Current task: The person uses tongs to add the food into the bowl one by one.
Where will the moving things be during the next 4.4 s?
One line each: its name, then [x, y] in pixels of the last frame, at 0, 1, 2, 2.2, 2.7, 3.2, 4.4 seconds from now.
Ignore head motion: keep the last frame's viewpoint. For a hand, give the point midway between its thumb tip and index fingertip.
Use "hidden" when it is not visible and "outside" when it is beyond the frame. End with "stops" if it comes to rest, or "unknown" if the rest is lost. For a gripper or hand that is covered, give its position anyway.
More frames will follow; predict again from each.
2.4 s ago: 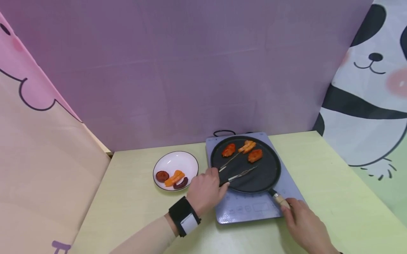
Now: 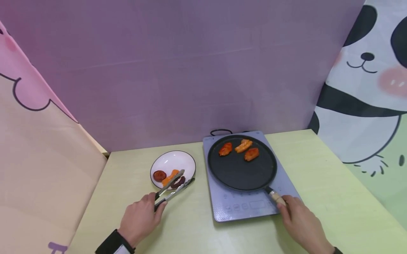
metal tongs: [170, 190] [168, 188] [169, 186] [169, 185] [177, 181] [191, 176] [214, 168]
dark red sausage: [179, 183] [177, 179] [178, 178] [180, 176] [189, 169] [204, 165] [225, 159]
left hand: [162, 203] [158, 201] [159, 199] [159, 198] [167, 194] [183, 189] [206, 179]

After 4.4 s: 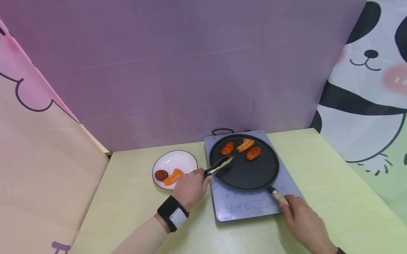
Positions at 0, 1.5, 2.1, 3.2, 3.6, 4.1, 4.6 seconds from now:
metal tongs: [216, 168] [219, 167] [219, 165] [192, 177] [185, 181] [178, 184] [170, 183]
left hand: [208, 179] [209, 178] [210, 177] [185, 189] [177, 194] [169, 196] [161, 196]

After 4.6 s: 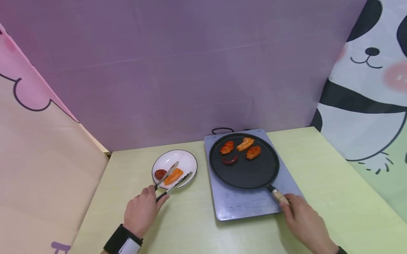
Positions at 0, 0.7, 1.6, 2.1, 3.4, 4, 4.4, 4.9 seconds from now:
metal tongs: [169, 183] [167, 183] [167, 183] [166, 183] [182, 178] [211, 172] [229, 173] [243, 173]
orange pork belly strip: [174, 176] [174, 176] [176, 176] [176, 175] [194, 167] [226, 164] [243, 165] [256, 166]
left hand: [161, 196] [159, 196] [160, 195] [159, 195] [174, 189] [203, 184] [219, 183] [233, 183]

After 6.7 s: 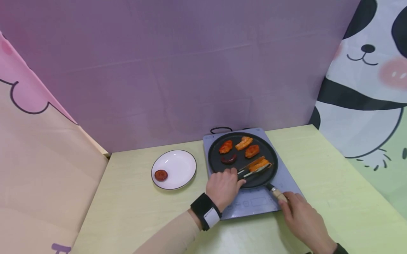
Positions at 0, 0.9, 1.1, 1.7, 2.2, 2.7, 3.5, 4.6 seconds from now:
metal tongs: [249, 170] [248, 171] [246, 172] [234, 177] [222, 181] [207, 187] [182, 188] [161, 187]
left hand: [239, 180] [237, 180] [235, 181] [222, 187] [212, 193] [198, 199] [172, 201] [151, 202]

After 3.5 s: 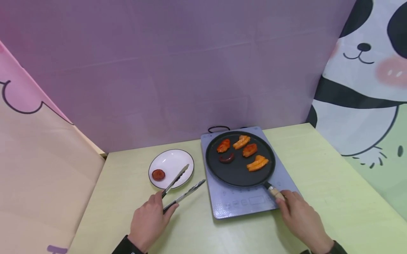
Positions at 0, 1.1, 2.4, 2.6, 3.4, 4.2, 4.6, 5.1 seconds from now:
metal tongs: [179, 188] [158, 187] [151, 184] [153, 184] [156, 185] [161, 182] [161, 182] [168, 181]
round reddish-brown food piece: [158, 175] [158, 175] [158, 175] [162, 176] [164, 177] [169, 173] [171, 172] [179, 169]
left hand: [170, 201] [148, 203] [144, 198] [146, 198] [150, 199] [153, 198] [153, 197] [159, 195]

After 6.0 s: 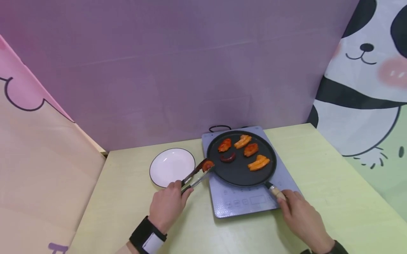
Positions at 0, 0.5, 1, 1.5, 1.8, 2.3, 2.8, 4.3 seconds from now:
metal tongs: [194, 178] [209, 178] [220, 177] [222, 176] [222, 176] [222, 176] [218, 178] [172, 187]
round reddish-brown food piece: [208, 166] [223, 167] [232, 168] [234, 168] stops
left hand: [186, 191] [201, 190] [210, 189] [212, 189] [212, 189] [212, 190] [209, 191] [164, 201]

